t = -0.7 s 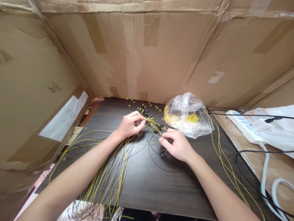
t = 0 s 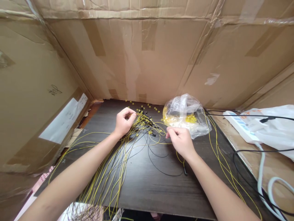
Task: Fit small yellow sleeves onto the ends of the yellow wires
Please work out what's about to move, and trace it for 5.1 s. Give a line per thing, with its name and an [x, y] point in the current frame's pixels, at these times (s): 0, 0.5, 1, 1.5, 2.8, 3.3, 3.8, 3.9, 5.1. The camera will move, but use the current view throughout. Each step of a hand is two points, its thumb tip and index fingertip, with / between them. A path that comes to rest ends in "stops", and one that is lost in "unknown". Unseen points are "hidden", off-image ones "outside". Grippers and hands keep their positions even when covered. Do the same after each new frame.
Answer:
yellow and black wire with black connector: [165, 141] [167, 135] [166, 134] [172, 147] [176, 144] [166, 145] [167, 144] [166, 144] [180, 116]
yellow and black wire with black connector: [133, 114] [126, 108] [135, 114] [121, 102] [120, 112] [120, 112] [120, 112] [120, 112] hidden
left hand: [136, 114]/[136, 117] [127, 108]/[127, 109] [139, 117]/[138, 119] [121, 103]/[121, 104] [151, 129]/[152, 131] [150, 127]/[151, 129] [147, 125]/[146, 128] [146, 123]/[144, 127] [109, 105]/[113, 104]
right hand: [168, 128]/[168, 140] [167, 131]/[170, 142] [166, 127]/[164, 136] [167, 132]/[171, 144] [178, 125]/[176, 133] [157, 140]/[159, 140] [159, 136]/[158, 140] [160, 135]/[159, 140] [218, 123]/[219, 122]

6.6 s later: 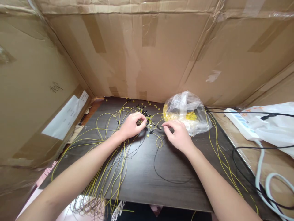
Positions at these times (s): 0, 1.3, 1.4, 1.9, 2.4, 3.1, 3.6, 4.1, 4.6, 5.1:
yellow and black wire with black connector: [160, 136] [159, 139] [159, 139] [160, 123] [156, 111] [154, 112] [157, 123] [156, 129] [159, 127] [159, 128]
left hand: [145, 121]/[145, 124] [155, 132]/[155, 133] [153, 130]/[154, 132] [124, 103]/[124, 107] [101, 97]/[100, 99] [86, 99]/[87, 99] [133, 107]/[127, 116] [153, 129]/[157, 128] [151, 126]/[155, 125] [153, 128]/[156, 124]
right hand: [165, 126]/[162, 128] [161, 131]/[157, 122] [159, 132]/[155, 124] [166, 124]/[166, 129] [181, 117]/[179, 119] [191, 120]/[191, 120] [170, 122]/[169, 124] [159, 130]/[157, 130] [182, 116]/[192, 108] [161, 127]/[162, 137]

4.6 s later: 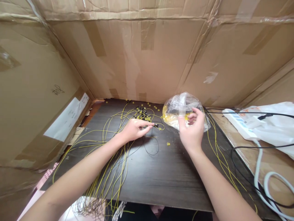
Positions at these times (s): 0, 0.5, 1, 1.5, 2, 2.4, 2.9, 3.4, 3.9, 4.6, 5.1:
yellow and black wire with black connector: [159, 128] [159, 129] [158, 128] [159, 113] [157, 105] [158, 107] [164, 128] [155, 136] [162, 142] [167, 138] [169, 138]
left hand: [151, 127]/[155, 126] [153, 129]/[155, 125] [145, 118]/[148, 112] [130, 105]/[129, 99] [101, 100]/[100, 98] [93, 102]/[91, 99] [130, 105]/[132, 107] [153, 137]/[164, 126] [153, 132]/[150, 136] [131, 110]/[128, 116] [120, 106]/[120, 111]
right hand: [181, 117]/[191, 109] [160, 128]/[162, 137] [164, 126]/[165, 122] [177, 117]/[176, 121] [206, 111]/[204, 114] [227, 116]/[228, 116] [177, 118]/[177, 120] [156, 136]/[154, 139] [159, 131]/[157, 133] [171, 125]/[167, 127] [176, 119]/[176, 122]

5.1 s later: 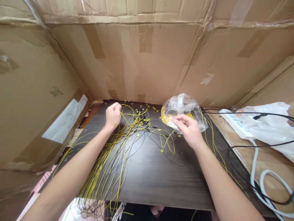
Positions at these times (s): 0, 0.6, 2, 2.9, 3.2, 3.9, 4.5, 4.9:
yellow and black wire with black connector: [167, 138] [164, 142] [159, 151] [173, 139] [160, 154] stops
left hand: [119, 107]/[119, 112] [144, 121]/[140, 127] [151, 128]/[155, 123] [151, 126]/[154, 126] [150, 131]/[155, 124] [149, 133]/[154, 118] [153, 134]/[155, 131] [153, 132]/[153, 132]
right hand: [174, 120]/[174, 122] [169, 126]/[167, 119] [151, 133]/[152, 134] [148, 136]/[151, 144] [151, 132]/[152, 135] [150, 133]/[153, 134] [155, 131]/[159, 136] [156, 132]/[156, 136]

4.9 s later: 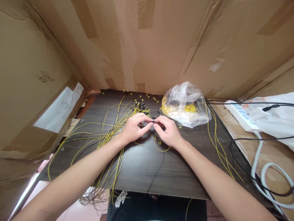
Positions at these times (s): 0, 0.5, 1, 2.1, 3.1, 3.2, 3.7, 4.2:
yellow and black wire with black connector: [157, 144] [162, 137] [156, 134] [160, 142] stops
small yellow sleeve: [159, 142] [159, 142] [157, 143] [156, 124] [153, 122] stops
right hand: [154, 123]/[155, 127] [166, 115]/[164, 119] [160, 143]/[165, 144] [157, 124]/[155, 123] [154, 122]/[153, 121] [154, 122]/[153, 121] [154, 123]/[152, 122] [154, 122]/[150, 122]

